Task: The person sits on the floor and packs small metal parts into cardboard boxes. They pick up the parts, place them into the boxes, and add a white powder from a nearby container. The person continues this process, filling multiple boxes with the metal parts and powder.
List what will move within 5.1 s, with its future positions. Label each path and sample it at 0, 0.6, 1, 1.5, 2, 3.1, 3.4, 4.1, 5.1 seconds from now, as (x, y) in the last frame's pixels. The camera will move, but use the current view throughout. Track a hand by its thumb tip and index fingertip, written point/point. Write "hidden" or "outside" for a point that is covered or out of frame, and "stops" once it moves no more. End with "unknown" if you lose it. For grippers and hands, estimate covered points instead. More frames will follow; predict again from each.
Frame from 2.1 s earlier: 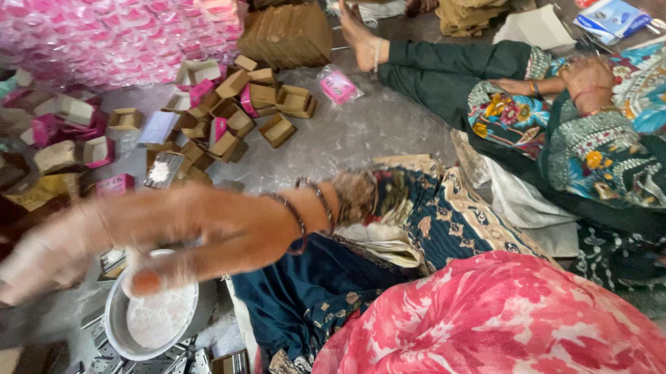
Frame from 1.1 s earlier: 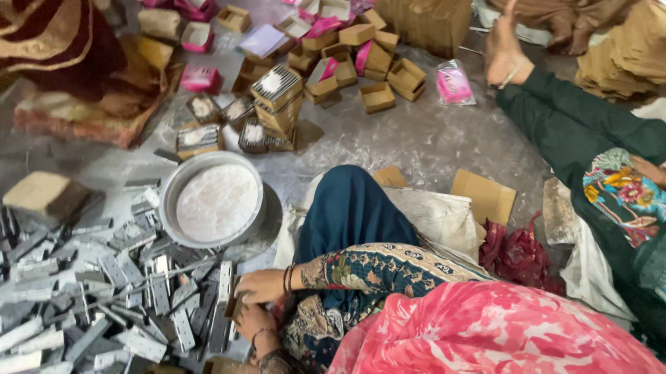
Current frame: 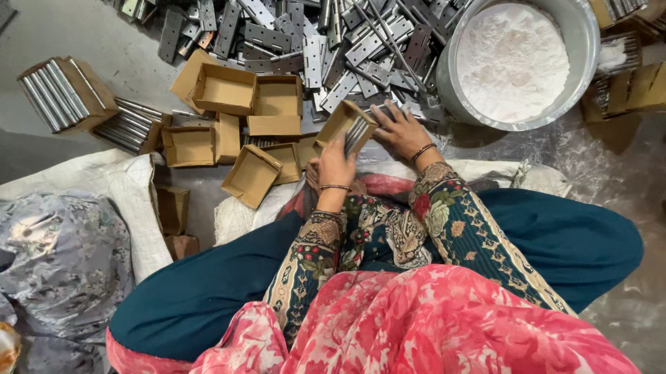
small cardboard box of hinges: (346, 129) (367, 153) (369, 150) (364, 150) (371, 149) (368, 149) (371, 153) stops
steel hinge: (387, 111) (389, 122) (406, 122) hidden hidden hidden hidden hidden hidden
steel hinge: hidden hidden hidden (432, 123) (430, 119) (363, 140) (369, 151) hidden hidden
steel hinge: hidden hidden (391, 122) (391, 122) (391, 122) (391, 122) (391, 122) (390, 127) (377, 127)
left hand: (352, 155)/(343, 133) (362, 166)/(366, 152) (362, 166)/(363, 150) (364, 165)/(365, 142) (364, 166)/(377, 145) (363, 166)/(365, 147) (366, 166)/(366, 146) (366, 164)/(366, 145) (366, 164)/(365, 140)
right hand: (383, 140)/(367, 126) (405, 133)/(394, 118) (402, 132)/(410, 127) (380, 147)/(378, 144) (433, 132)/(435, 119) (382, 143)/(382, 142) (381, 149)/(381, 146) (408, 129)/(406, 118) (391, 136)/(389, 132)

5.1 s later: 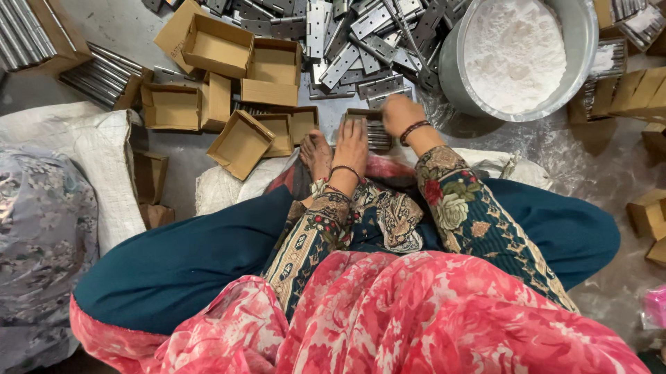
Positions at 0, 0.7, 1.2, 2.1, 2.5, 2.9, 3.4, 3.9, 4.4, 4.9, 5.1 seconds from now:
small cardboard box of hinges: (367, 129) (368, 132) (369, 136) (369, 135) (373, 136) (371, 135) (376, 135) (376, 135) (381, 138) (376, 134) (375, 134)
steel hinge: (381, 87) (423, 100) (362, 115) (371, 111) (377, 113) (364, 114) (365, 117) (366, 117) hidden hidden hidden
steel hinge: hidden (386, 88) (386, 88) (386, 88) (386, 88) (386, 88) (386, 88) (386, 88) (391, 90) (386, 97) (412, 104)
left hand: (360, 141)/(362, 115) (361, 139)/(364, 119) (366, 137)/(367, 122) (365, 143)/(367, 121) (366, 143)/(371, 116) (366, 145)/(371, 125) (369, 150)/(371, 125) (364, 150)/(369, 125) (365, 145)/(370, 120) (365, 142)/(366, 114) (363, 138)/(363, 113)
right hand: (388, 114)/(387, 109) (419, 114)/(429, 112) (381, 120)/(379, 114) (379, 129)/(379, 117) (381, 123)/(382, 117) (377, 124)/(374, 107) (376, 124)/(373, 106) (383, 118)/(379, 117) (382, 110)/(378, 100) (404, 104)/(405, 95) (424, 115)/(425, 112)

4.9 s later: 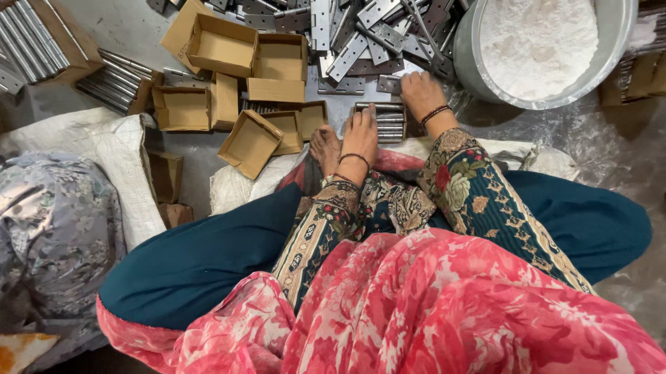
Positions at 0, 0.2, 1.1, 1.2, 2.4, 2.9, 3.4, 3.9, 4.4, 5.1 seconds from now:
small cardboard box of hinges: (380, 122) (379, 121) (379, 127) (379, 127) (379, 127) (379, 127) (375, 128) (385, 135) (381, 125) (380, 118)
steel hinge: (391, 84) (419, 90) (374, 108) (377, 106) hidden hidden hidden hidden hidden hidden
steel hinge: hidden hidden hidden hidden (419, 93) (385, 106) (375, 107) hidden hidden hidden
left hand: (371, 131)/(370, 103) (369, 128)/(367, 102) (357, 114)/(358, 111) (358, 113)/(359, 109) (364, 107)/(363, 96) (366, 110)/(365, 100) (364, 113)/(367, 100) (362, 123)/(365, 104) (350, 113)/(357, 99) (351, 120)/(351, 111)
right hand: (410, 90)/(411, 81) (432, 100)/(432, 97) (389, 115)/(392, 108) (393, 115)/(399, 107) (435, 107)/(437, 100) (414, 117)/(406, 108) (393, 120)/(383, 113) (406, 122)/(414, 110) (413, 94)/(421, 78) (487, 48)/(486, 39)

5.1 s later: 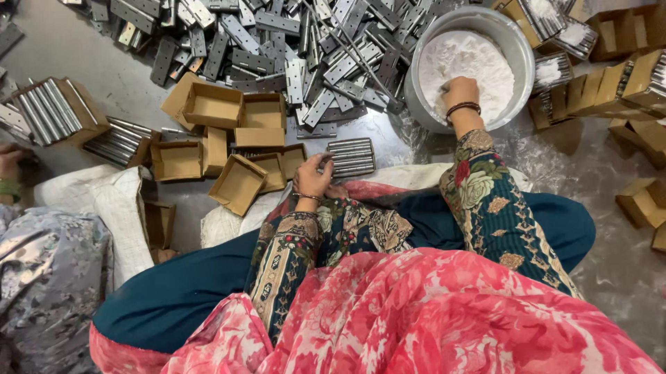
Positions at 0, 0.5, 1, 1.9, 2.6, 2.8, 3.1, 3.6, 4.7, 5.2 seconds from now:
small cardboard box of hinges: (351, 158) (349, 159) (348, 152) (402, 126) (387, 133) (380, 136) (401, 133) (423, 142) (433, 146) (433, 146)
right hand: (446, 91)/(443, 85) (367, 144)/(365, 136) (351, 165)/(333, 148) (385, 137)/(394, 109) (385, 151)/(366, 128) (379, 157)/(355, 137) (398, 155)/(375, 136) (425, 154)/(403, 147) (464, 147)/(457, 134) (481, 108)/(489, 98)

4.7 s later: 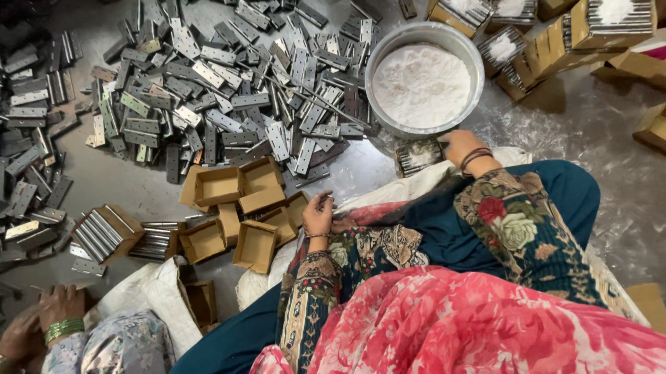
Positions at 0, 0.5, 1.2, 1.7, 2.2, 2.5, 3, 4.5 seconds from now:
small cardboard box of hinges: (419, 158) (419, 158) (419, 158) (420, 154) (437, 117) (470, 85) (448, 100) (448, 100)
metal pot of white powder: (424, 81) (422, 80) (396, 69) (383, 62) stops
small open cardboard box: (260, 182) (260, 182) (260, 182) (260, 182) (260, 182) (260, 182) (260, 182) (244, 185)
left hand: (330, 200)/(330, 193) (327, 202)/(327, 194) (325, 213)/(325, 206) (320, 201)/(319, 192) (319, 196)/(318, 187) (316, 191)/(315, 182) (292, 169)/(304, 161) (264, 192)/(264, 188)
right hand: (452, 149)/(442, 140) (452, 111)/(457, 99) (426, 97)/(427, 90) (414, 117)/(416, 111) (415, 118)/(415, 104) (418, 120)/(417, 106) (296, 188)/(286, 170) (366, 174)/(356, 162)

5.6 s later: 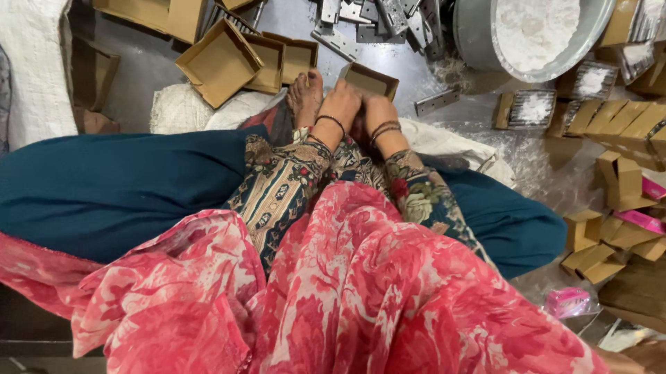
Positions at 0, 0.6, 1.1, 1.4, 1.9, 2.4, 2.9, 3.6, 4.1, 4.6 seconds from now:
steel hinge: hidden hidden hidden hidden (389, 6) (436, 69) (377, 99) hidden hidden hidden
steel hinge: hidden hidden hidden hidden hidden hidden hidden (396, 60) (368, 74) hidden
left hand: (350, 104)/(353, 96) (353, 105)/(354, 98) (352, 103)/(350, 101) (351, 103)/(353, 97) (359, 103)/(362, 94) (359, 102)/(358, 95) (360, 98)/(362, 91) (356, 102)/(360, 94) (359, 98)/(360, 88) (363, 101)/(364, 83)
right hand: (361, 108)/(361, 101) (436, 118)/(436, 92) (431, 91)/(436, 87) (372, 94)/(371, 85) (384, 25)/(395, 4) (433, 85)/(439, 75) (387, 102)/(383, 99) (414, 67)/(408, 54) (390, 84)/(388, 82) (383, 44)/(389, 20)

